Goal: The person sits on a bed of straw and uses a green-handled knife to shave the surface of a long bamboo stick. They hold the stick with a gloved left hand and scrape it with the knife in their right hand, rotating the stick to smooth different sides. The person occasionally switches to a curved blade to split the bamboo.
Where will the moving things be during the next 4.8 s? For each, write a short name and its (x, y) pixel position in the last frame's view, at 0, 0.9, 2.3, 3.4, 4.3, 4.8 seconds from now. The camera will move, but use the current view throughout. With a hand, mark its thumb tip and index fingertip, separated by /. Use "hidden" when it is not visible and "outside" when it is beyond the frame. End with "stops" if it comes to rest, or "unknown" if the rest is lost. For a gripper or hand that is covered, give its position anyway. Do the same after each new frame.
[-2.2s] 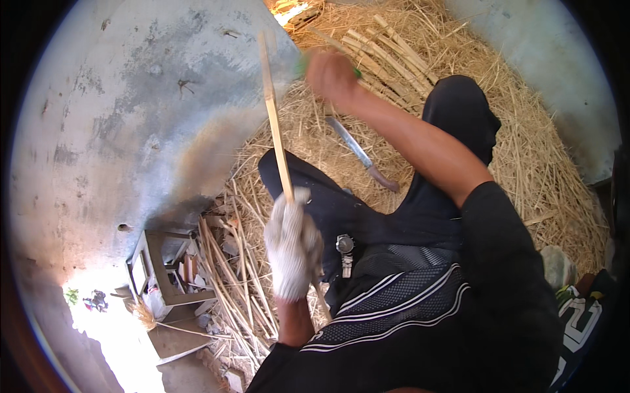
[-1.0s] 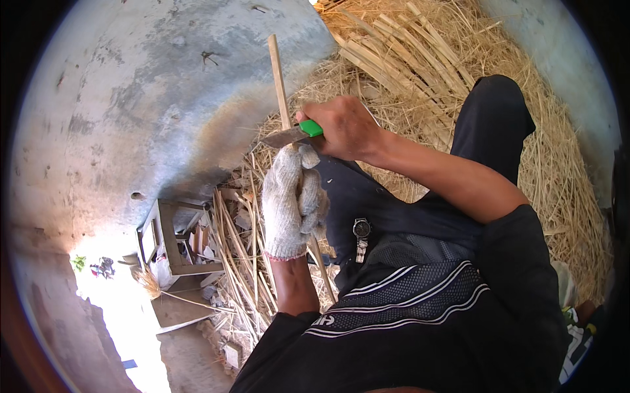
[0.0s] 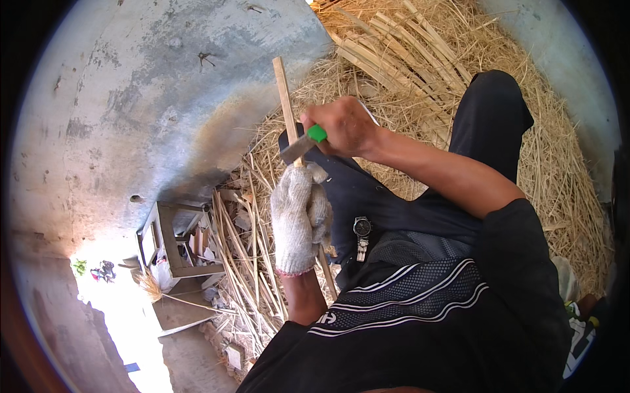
long bamboo strip: (303, 182) (303, 183) (327, 174) (353, 187) (349, 182) (210, 129)
green-handled knife: (315, 135) (309, 138) (324, 83) (342, 31) (364, 18) (351, 43)
left hand: (299, 169)/(317, 177) (301, 169)/(318, 176) (322, 157)/(339, 168) (359, 185)/(374, 190) (355, 187)/(367, 185) (202, 151)/(199, 153)
right hand: (306, 122)/(316, 126) (305, 121)/(314, 125) (313, 83)/(333, 96) (337, 29)/(344, 46) (344, 21)/(353, 44) (313, 49)/(312, 68)

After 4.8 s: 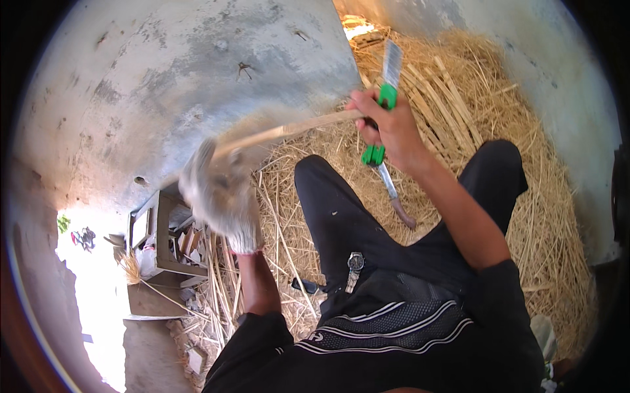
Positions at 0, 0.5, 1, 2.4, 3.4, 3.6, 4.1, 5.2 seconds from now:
long bamboo strip: (251, 140) (251, 137) (326, 124) (353, 141) (322, 138) (324, 144) (359, 156) (317, 131)
green-handled knife: (387, 98) (342, 185) (365, 128) (376, 98) (340, 164) (341, 152) (377, 72) (350, 101)
left hand: (239, 158)/(235, 158) (272, 159)/(293, 155) (315, 173)/(343, 179) (358, 194)/(362, 196) (312, 171)/(336, 196) (315, 183)/(339, 209) (344, 214)/(360, 241) (340, 222)/(347, 226)
right hand: (355, 96)/(349, 112) (321, 185)/(328, 192) (327, 136)/(325, 134) (364, 89)/(358, 117) (329, 146)/(340, 154) (336, 134)/(343, 139) (372, 77)/(379, 87) (327, 111)/(327, 121)

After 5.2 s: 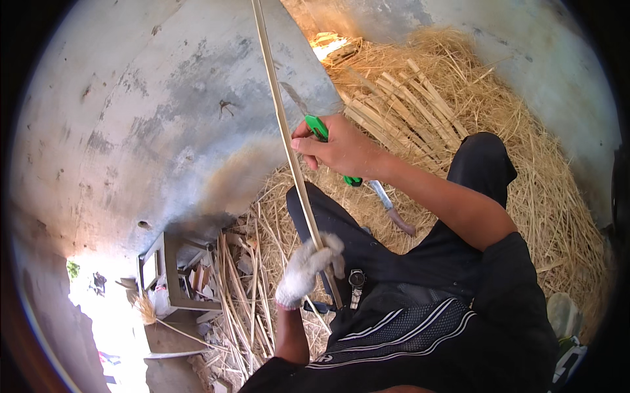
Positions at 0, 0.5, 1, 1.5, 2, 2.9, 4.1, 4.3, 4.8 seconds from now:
long bamboo strip: (292, 162) (292, 191) (320, 225) (310, 218) (292, 199) (296, 194) (271, 190) (267, 187) (340, 205)
green-handled knife: (317, 128) (313, 148) (335, 111) (336, 115) (303, 132) (311, 157) (281, 152) (297, 162) (349, 98)
left hand: (328, 244)/(338, 246) (289, 189)/(305, 209) (319, 253)/(323, 276) (310, 261)/(309, 280) (297, 231)/(314, 231) (290, 188)/(308, 194) (264, 184)/(284, 191) (259, 178)/(278, 199) (328, 194)/(333, 222)
right hand: (296, 143)/(299, 151) (309, 152)/(317, 150) (334, 115)/(339, 118) (342, 112)/(346, 113) (291, 140)/(302, 144) (301, 158)/(314, 161) (258, 163)/(277, 167) (278, 166)/(294, 163) (353, 100)/(359, 109)

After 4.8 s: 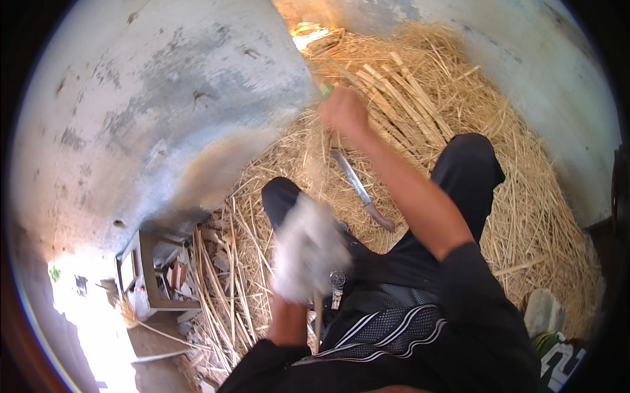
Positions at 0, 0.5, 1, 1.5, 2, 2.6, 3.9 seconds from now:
long bamboo strip: (317, 211) (260, 198) (271, 196) (256, 218) (274, 192) (329, 200) (276, 187)
green-handled knife: (326, 91) (311, 134) (293, 171) (264, 139) (302, 154) (333, 83) (297, 168)
left hand: (303, 199)/(310, 230) (259, 194)/(271, 184) (262, 195)/(285, 217) (267, 192)/(269, 212) (262, 189)/(273, 208) (314, 211)/(321, 242) (276, 191)/(292, 189)
right hand: (329, 94)/(336, 104) (289, 132)/(315, 144) (283, 161)/(298, 165) (295, 115)/(301, 121) (298, 149)/(303, 151) (330, 100)/(338, 109) (296, 169)/(298, 167)

